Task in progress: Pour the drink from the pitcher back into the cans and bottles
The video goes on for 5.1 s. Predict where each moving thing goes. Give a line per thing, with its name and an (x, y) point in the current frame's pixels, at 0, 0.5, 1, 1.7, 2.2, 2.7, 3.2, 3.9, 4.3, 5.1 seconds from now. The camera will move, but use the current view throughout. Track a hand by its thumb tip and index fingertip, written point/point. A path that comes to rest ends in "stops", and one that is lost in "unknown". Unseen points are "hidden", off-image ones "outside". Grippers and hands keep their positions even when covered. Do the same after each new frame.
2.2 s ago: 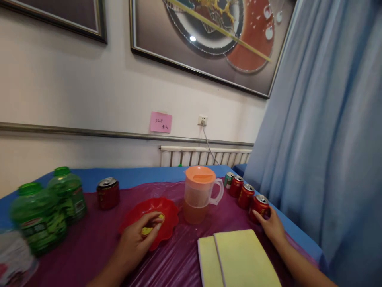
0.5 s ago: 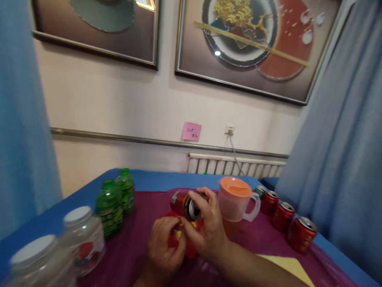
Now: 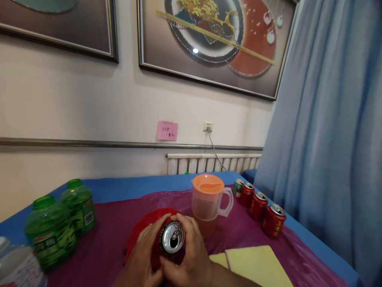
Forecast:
red drink can with black rim: (170, 243) (168, 243) (175, 238) (172, 239) (147, 223) (141, 222) (149, 226) (157, 230) (159, 233) (162, 236)
clear pitcher with orange lid: (207, 205) (207, 205) (207, 205) (207, 205) (207, 205) (207, 205) (207, 205) (205, 212) (205, 213) (200, 211)
left hand: (169, 254)/(167, 221) (173, 251)/(166, 226) (168, 256)/(169, 221) (171, 260)/(173, 222) (156, 227)/(143, 215) (146, 223)/(141, 217) (155, 230)/(145, 216) (160, 243)/(154, 223) (161, 247)/(155, 223) (163, 255)/(157, 226)
right hand: (168, 258)/(178, 219) (159, 273)/(178, 228) (171, 257)/(179, 222) (168, 257)/(178, 224) (183, 244)/(183, 226) (166, 285)/outside (203, 264)/(193, 254) (224, 189)/(230, 203) (212, 179)/(222, 191) (194, 182)/(211, 183)

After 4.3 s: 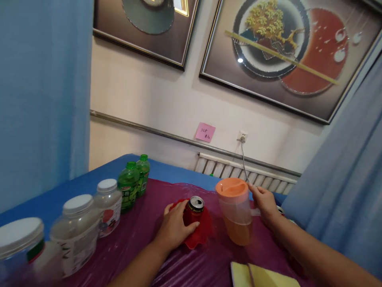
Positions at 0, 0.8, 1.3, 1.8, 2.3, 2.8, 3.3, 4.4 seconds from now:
left hand: (196, 223)/(192, 202) (196, 230)/(193, 206) (196, 232)/(194, 208) stops
right hand: (248, 183)/(256, 197) (233, 179)/(249, 185) stops

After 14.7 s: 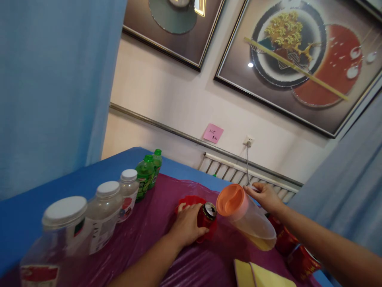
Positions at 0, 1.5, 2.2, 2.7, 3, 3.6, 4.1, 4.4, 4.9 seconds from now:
red drink can with black rim: (207, 217) (207, 217) (206, 217) (207, 217) (206, 217) (206, 216) (207, 209) (208, 207) (211, 204)
clear pitcher with orange lid: (246, 216) (245, 216) (245, 216) (245, 216) (246, 217) (243, 218) (237, 212) (240, 212) (250, 209)
left hand: (208, 234)/(206, 210) (208, 234)/(206, 210) (208, 233)/(206, 210) (208, 234)/(206, 210) (208, 234)/(206, 211) (208, 234)/(206, 211) (206, 221)/(203, 200) (205, 218)/(202, 197) (207, 212)/(200, 192)
right hand: (244, 187)/(259, 195) (244, 187)/(259, 194) (244, 187)/(258, 195) (244, 187)/(259, 196) (244, 188)/(259, 196) (243, 189)/(258, 198) (259, 193)/(263, 208) (266, 201)/(264, 213) (238, 245)/(240, 240)

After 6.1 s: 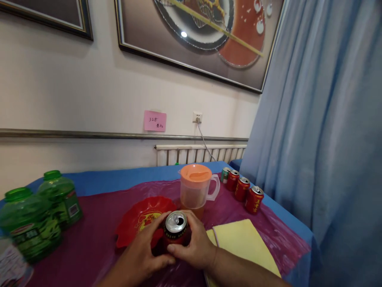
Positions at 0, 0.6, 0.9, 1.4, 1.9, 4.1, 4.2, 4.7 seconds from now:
red drink can with black rim: (176, 232) (270, 212) (269, 214) (272, 219) stops
clear bottle with white cap and red-green label: hidden hidden hidden hidden hidden outside outside (136, 204)
left hand: (171, 255)/(172, 214) (171, 242)/(176, 225) (170, 242)/(176, 228) (163, 240)/(170, 228) (151, 228)/(157, 216) outside outside (142, 212)/(128, 201)
right hand: (167, 251)/(173, 217) (264, 209)/(270, 205) (263, 209)/(270, 205) outside outside (149, 286)/outside (151, 275)/(157, 286) (148, 272)/(161, 280)

